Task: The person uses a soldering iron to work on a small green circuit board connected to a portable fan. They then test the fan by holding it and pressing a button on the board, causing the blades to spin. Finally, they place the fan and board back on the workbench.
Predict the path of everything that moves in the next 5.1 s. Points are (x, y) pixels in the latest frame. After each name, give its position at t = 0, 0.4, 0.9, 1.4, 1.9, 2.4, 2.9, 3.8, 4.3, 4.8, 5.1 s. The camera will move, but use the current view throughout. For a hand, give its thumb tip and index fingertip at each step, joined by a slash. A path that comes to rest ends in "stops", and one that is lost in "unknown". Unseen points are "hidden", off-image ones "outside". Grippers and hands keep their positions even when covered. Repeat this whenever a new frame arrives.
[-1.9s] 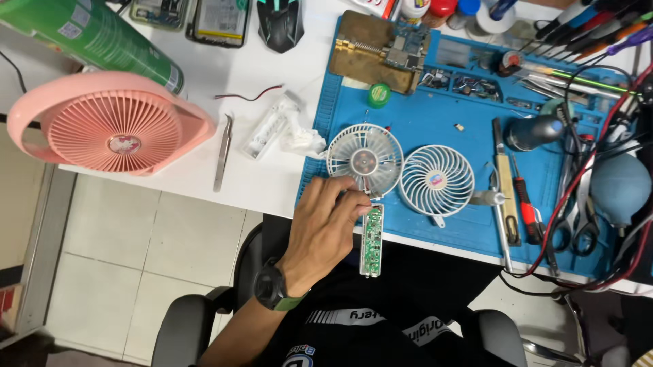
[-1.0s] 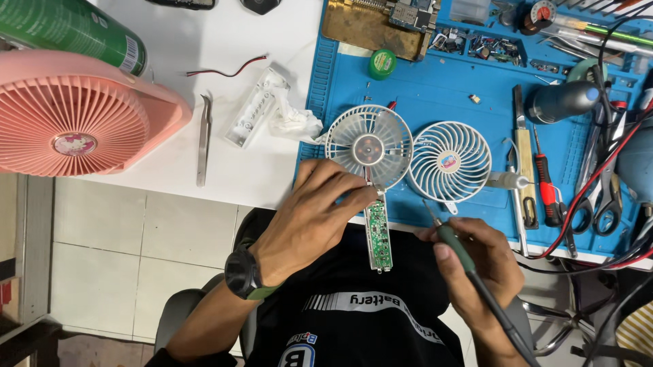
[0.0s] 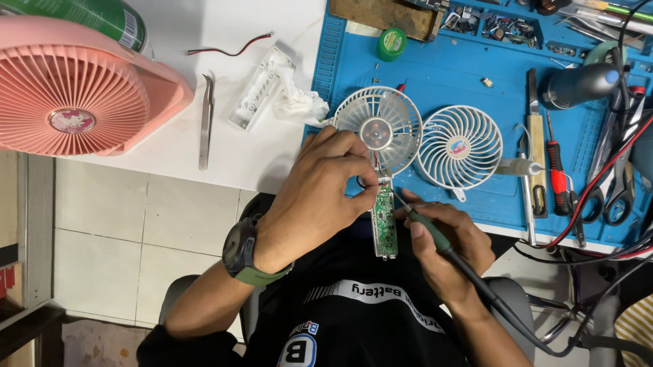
right hand: (414, 224)/(419, 212) (406, 220)/(412, 208) (406, 223)/(413, 210) (404, 222)/(409, 208) (405, 220)/(409, 208) (425, 220)/(431, 208) (427, 221)/(432, 211) (407, 217)/(412, 206) (412, 219)/(415, 207) (408, 218)/(412, 207) (423, 218)/(427, 207)

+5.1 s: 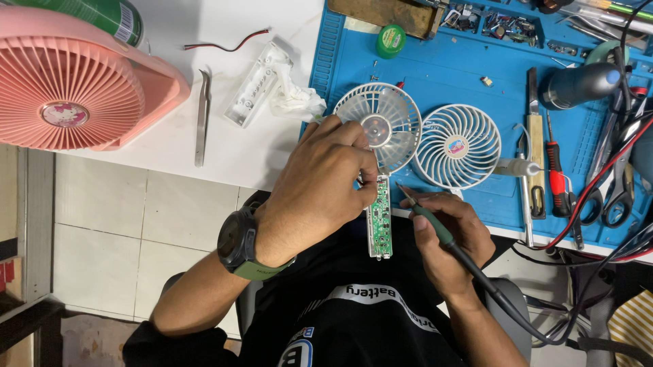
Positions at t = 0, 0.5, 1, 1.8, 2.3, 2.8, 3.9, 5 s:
green-handled soldering iron: (440, 230) (436, 232) (437, 235) (428, 234) (427, 233) (428, 231) (433, 231) (398, 251)
right hand: (420, 217)/(425, 206) (417, 220)/(422, 207) (413, 222)/(418, 209) (403, 222)/(409, 207) (404, 217)/(407, 206) (405, 215)/(409, 203) (411, 215)/(416, 203) (338, 254)/(399, 229)

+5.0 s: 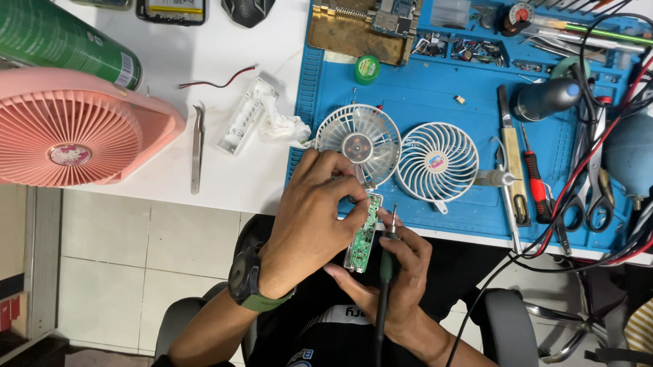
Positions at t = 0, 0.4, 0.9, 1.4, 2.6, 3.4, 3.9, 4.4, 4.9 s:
white portable fan head: (357, 147) (351, 125) stops
green circuit board in white handle casing: (363, 233) (374, 211) stops
green-handled soldering iron: (387, 265) (395, 250) (436, 232) (422, 215) (422, 218) (423, 217) (424, 218) (419, 221) (418, 220)
left hand: (365, 198)/(358, 205) (365, 174)/(359, 182) (361, 174)/(355, 180) stops
right hand: (330, 272)/(385, 244) (359, 233)/(396, 218) (416, 222)/(424, 205) (399, 205)/(404, 190) (402, 206)/(406, 195) (402, 206)/(410, 193) (403, 207)/(411, 194) (398, 210)/(403, 197) (399, 208)/(403, 194)

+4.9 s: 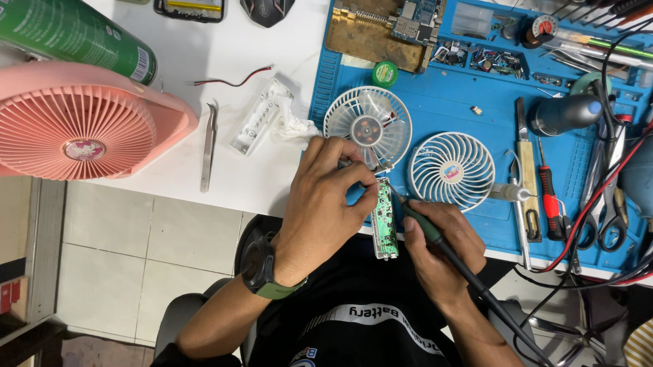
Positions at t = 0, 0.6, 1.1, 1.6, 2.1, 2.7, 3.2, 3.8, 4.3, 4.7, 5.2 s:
green-handled soldering iron: (430, 231) (449, 233) (447, 233) (447, 232) (447, 233) (447, 233) (447, 234) (448, 234) (432, 238) (429, 237) (427, 242)
left hand: (374, 181)/(366, 187) (375, 182)/(367, 187) (373, 184)/(367, 189) (373, 184)/(368, 189) (373, 184)/(368, 188) (374, 184)/(367, 189) (374, 184)/(366, 188) (377, 185)/(374, 184) (381, 188)/(367, 191) (376, 193)/(368, 194) (374, 197)/(367, 193)
right hand: (410, 218)/(415, 205) (430, 218)/(439, 205) (432, 220)/(439, 206) (430, 220)/(438, 205) (431, 220)/(439, 206) (430, 220)/(438, 205) (430, 219)/(438, 205) (430, 221)/(438, 206) (414, 226)/(419, 214) (410, 225)/(414, 213) (407, 226)/(413, 216)

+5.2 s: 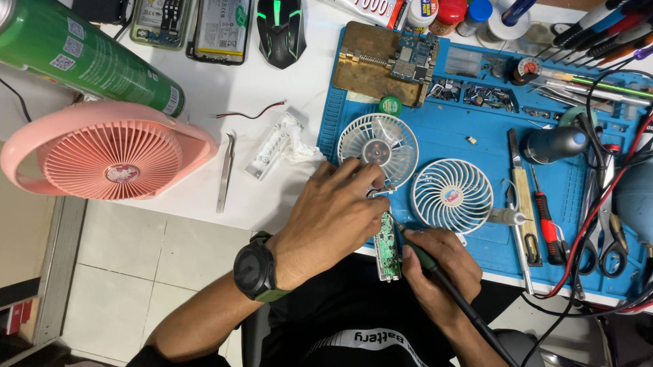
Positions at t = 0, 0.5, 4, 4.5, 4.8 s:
left hand: (376, 219)/(369, 215) (378, 217)/(371, 215) (326, 211)/(339, 160) (356, 205)/(388, 111) (362, 199)/(396, 107)

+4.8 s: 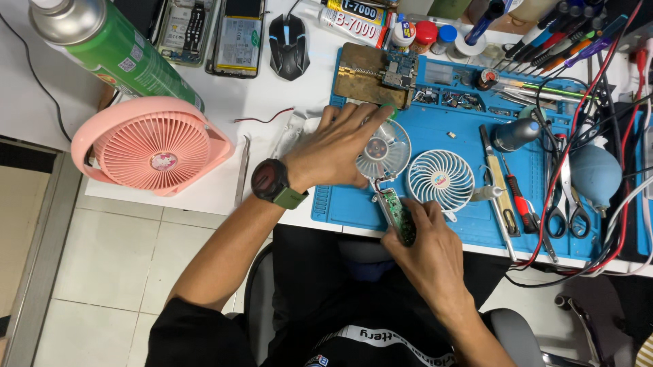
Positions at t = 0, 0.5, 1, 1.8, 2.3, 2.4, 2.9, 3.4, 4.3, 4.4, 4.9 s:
white portable fan head: (379, 149) (377, 156) (378, 193) (407, 187) (460, 188) (474, 189) (505, 167) (516, 163) (487, 160) (505, 165) (543, 148)
green circuit board in white handle casing: (397, 216) (421, 231) (429, 257) (441, 272) (467, 275) (473, 274) (492, 266) (493, 264) (468, 260) (468, 262) (506, 262)
left hand: (363, 190)/(389, 108) (380, 191)/(362, 111) (381, 221)/(343, 164) (401, 217)/(366, 149) (441, 218)/(424, 147) (450, 220)/(438, 144) (448, 193)/(491, 100) (459, 196)/(507, 89) (447, 199)/(431, 75) (449, 201)/(469, 82) (480, 189)/(540, 64)
right hand: (392, 231)/(404, 199) (402, 244)/(412, 203) (414, 257)/(408, 243) (432, 260)/(416, 252) (455, 263)/(433, 242) (461, 261)/(441, 241) (475, 252)/(459, 241) (475, 249)/(462, 238) (439, 246)/(429, 239) (435, 246)/(424, 238) (480, 242)/(465, 235)

